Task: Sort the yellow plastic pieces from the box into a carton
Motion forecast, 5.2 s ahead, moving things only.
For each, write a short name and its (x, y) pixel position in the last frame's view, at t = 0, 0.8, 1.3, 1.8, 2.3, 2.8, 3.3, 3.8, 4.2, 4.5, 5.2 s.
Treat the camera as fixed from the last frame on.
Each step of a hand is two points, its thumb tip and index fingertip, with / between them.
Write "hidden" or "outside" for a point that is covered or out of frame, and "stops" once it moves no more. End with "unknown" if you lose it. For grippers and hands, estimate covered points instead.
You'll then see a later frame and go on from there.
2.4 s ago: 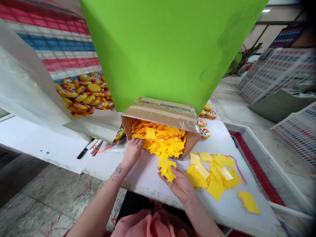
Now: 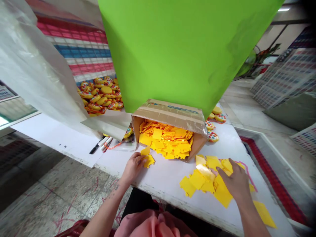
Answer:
bunch of yellow plastic pieces: (147, 157) (180, 169) hidden hidden hidden hidden hidden hidden hidden hidden hidden
bunch of yellow plastic pieces: hidden hidden hidden hidden (148, 145) (135, 149) (167, 169) hidden hidden hidden hidden
bunch of yellow plastic pieces: hidden hidden hidden hidden hidden hidden hidden hidden (161, 157) (171, 175) (165, 176)
left hand: (146, 160)/(147, 157) (179, 177)/(179, 184) (169, 138)/(168, 133) (162, 138)/(162, 137) (147, 146)/(143, 144) (133, 149)/(130, 150) (162, 161)/(162, 158) (152, 147)/(155, 144) (159, 156)/(159, 155) (156, 153)/(158, 146) (161, 162)/(163, 160)
right hand: (219, 166)/(227, 159) (182, 175)/(182, 163) (220, 170)/(221, 166) (189, 169)/(186, 164) (165, 164)/(162, 160) (160, 167)/(157, 163) (171, 168)/(169, 164) (220, 169)/(223, 164) (181, 170)/(179, 163) (172, 173)/(172, 171) (171, 170)/(168, 165)

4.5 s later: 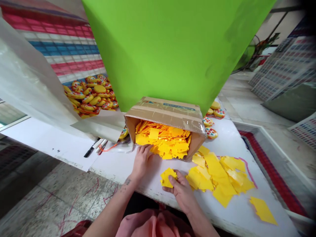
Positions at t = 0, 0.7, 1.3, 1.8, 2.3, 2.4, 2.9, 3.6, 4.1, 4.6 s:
bunch of yellow plastic pieces: (168, 177) (163, 178) (164, 181) (164, 180) (166, 181) (169, 181) (170, 181) (197, 180) hidden hidden
left hand: (153, 154)/(155, 147) (158, 164)/(160, 161) (152, 155)/(155, 149) (146, 155)/(151, 151) (161, 163)/(165, 161) (161, 156)/(161, 151) (155, 153)/(159, 149) (170, 168)/(172, 163) (180, 154)/(180, 149) (160, 148)/(158, 147)
right hand: (169, 175)/(170, 172) (168, 172)/(165, 166) (166, 175)/(163, 172) (168, 175)/(164, 169) (168, 175)/(166, 169) (170, 175)/(169, 170) (172, 176)/(169, 171) (200, 176)/(200, 165) (209, 161)/(213, 149) (194, 169)/(192, 161)

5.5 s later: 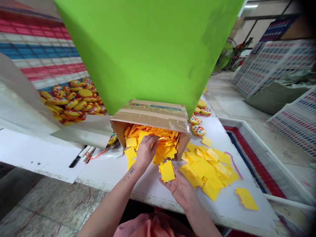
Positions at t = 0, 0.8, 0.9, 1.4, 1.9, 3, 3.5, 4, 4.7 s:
bunch of yellow plastic pieces: (167, 171) (178, 179) (178, 180) (175, 178) (173, 176) (194, 168) hidden hidden hidden
bunch of yellow plastic pieces: hidden hidden hidden hidden hidden hidden hidden (163, 140) (178, 178)
left hand: (158, 142)/(160, 139) (163, 144)/(164, 141) (162, 143)/(163, 140) (158, 140)/(159, 138) (168, 153)/(169, 150) (179, 155)/(178, 150) (168, 145)/(168, 145) (159, 142)/(162, 138) (174, 159)/(173, 153)
right hand: (175, 169)/(171, 164) (182, 173)/(182, 169) (183, 173)/(183, 170) (179, 173)/(180, 168) (177, 169)/(176, 165) (200, 168)/(198, 160) (203, 146)/(202, 138) (184, 168)/(181, 160) (183, 176)/(184, 172)

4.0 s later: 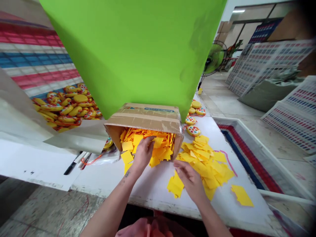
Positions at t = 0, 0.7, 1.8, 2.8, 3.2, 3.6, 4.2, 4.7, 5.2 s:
bunch of yellow plastic pieces: (157, 142) (174, 179) (170, 185) (162, 183) (168, 186) (166, 186) (189, 172) hidden hidden
yellow plastic piece: hidden hidden hidden hidden hidden hidden hidden (146, 169) (148, 175)
left hand: (154, 144)/(156, 140) (169, 160)/(169, 154) (158, 162)/(159, 154) (145, 158)/(145, 155) (158, 166)/(159, 158) (149, 160)/(152, 157) (153, 168)/(156, 167) (148, 176)/(145, 170) (148, 194)/(152, 188)
right hand: (178, 168)/(176, 161) (178, 177)/(179, 173) (173, 180)/(171, 172) (166, 181)/(164, 170) (170, 188)/(168, 179) (169, 186)/(166, 175) (194, 168)/(196, 157) (195, 150)/(199, 141) (150, 199)/(151, 181)

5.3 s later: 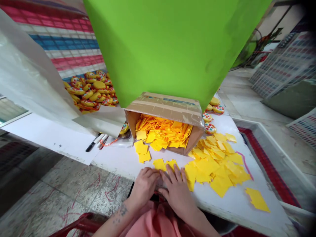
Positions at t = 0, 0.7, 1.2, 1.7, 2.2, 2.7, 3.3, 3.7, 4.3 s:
yellow plastic piece: (159, 165) (151, 185) (152, 189) (155, 193) hidden hidden hidden hidden hidden
yellow plastic piece: (171, 165) (166, 175) (164, 176) (164, 180) hidden hidden hidden hidden hidden
yellow plastic piece: (145, 157) (146, 154) (147, 158) (148, 169) (205, 173) hidden hidden hidden hidden
bunch of yellow plastic pieces: hidden hidden hidden hidden hidden hidden hidden (154, 151) (160, 163)
left hand: (157, 177)/(160, 173) (145, 160)/(148, 153) (148, 163)/(148, 155) (145, 171)/(148, 165) (203, 167)/(198, 161) (168, 157)/(172, 152) (152, 152)/(156, 149) (147, 158)/(151, 156) (154, 164)/(156, 161)
right hand: (159, 187)/(160, 171) (158, 190)/(154, 185) (159, 193)/(155, 188) (163, 196)/(160, 194) (219, 159)/(214, 152) (211, 156)/(208, 148) (165, 163)/(163, 161) (164, 158)/(159, 150) (168, 161)/(163, 159)

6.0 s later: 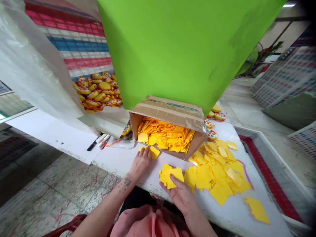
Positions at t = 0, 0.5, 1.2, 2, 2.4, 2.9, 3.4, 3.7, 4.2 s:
bunch of yellow plastic pieces: (171, 176) (172, 176) (205, 176) (219, 136) hidden hidden hidden hidden hidden
bunch of yellow plastic pieces: hidden hidden hidden hidden hidden (175, 134) (184, 170) (185, 174) (182, 173)
left hand: (148, 156)/(151, 153) (162, 165)/(157, 156) (200, 173)/(206, 169) (192, 150)/(194, 149) (182, 139)/(182, 132) (170, 138)/(171, 131) (183, 142)/(184, 141) (185, 137)/(185, 136) (181, 140)/(183, 133)
right hand: (172, 175)/(170, 169) (174, 175)/(172, 168) (210, 167)/(203, 162) (217, 140)/(225, 128) (205, 150)/(206, 138) (206, 154)/(204, 150) (187, 169)/(188, 166) (188, 171)/(189, 168) (187, 171)/(186, 167)

